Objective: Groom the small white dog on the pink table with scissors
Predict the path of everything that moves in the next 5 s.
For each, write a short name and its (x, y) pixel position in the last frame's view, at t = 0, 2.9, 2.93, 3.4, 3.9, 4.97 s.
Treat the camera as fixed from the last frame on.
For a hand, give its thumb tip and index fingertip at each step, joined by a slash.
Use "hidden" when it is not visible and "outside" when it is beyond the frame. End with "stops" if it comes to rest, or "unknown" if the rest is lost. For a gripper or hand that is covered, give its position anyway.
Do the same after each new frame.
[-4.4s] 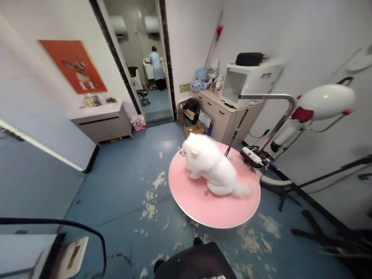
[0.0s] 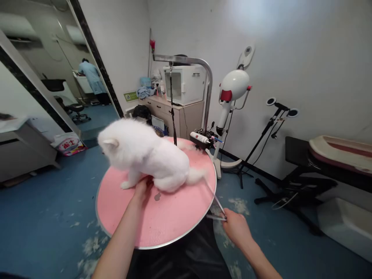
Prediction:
small fluffy white dog: hidden hidden hidden hidden (154, 147) (141, 145)
metal grooming scissors: (219, 219) (189, 197) (189, 197) (176, 195) (179, 195) hidden
purple grooming comb: (215, 198) (189, 187) stops
right hand: (218, 216)/(217, 221) (182, 202)/(184, 200) (180, 205)/(183, 198) (167, 207)/(172, 197) (171, 207)/(173, 195) unknown

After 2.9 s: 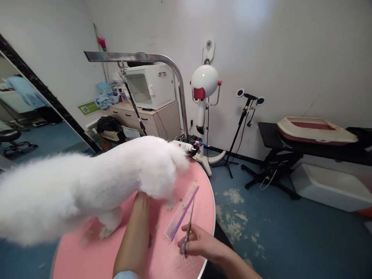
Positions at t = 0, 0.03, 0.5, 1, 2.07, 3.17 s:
small fluffy white dog: hidden hidden hidden (111, 189) (96, 187) (89, 185)
metal grooming scissors: (189, 229) (188, 229) (172, 233) (176, 232) hidden (190, 196)
purple grooming comb: (182, 212) (182, 212) (182, 212) (182, 212) (182, 212) (179, 194)
right hand: (182, 244)/(183, 233) (181, 250)/(182, 232) (164, 258)/(167, 237) (169, 256)/(168, 235) unknown

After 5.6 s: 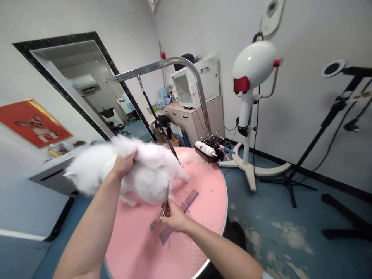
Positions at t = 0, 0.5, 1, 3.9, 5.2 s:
small fluffy white dog: (127, 172) (126, 172) (125, 173) (114, 172) (116, 174)
metal grooming scissors: (166, 201) (171, 203) (175, 196) (163, 195) (172, 194)
left hand: (136, 150)/(137, 148) (136, 150)/(136, 148) (137, 150)/(137, 147) (144, 147)/(146, 144) (143, 146)/(143, 147)
right hand: (157, 223)/(161, 211) (165, 221)/(165, 208) (171, 210)/(169, 202) (164, 211)/(166, 196) (172, 210)/(170, 205)

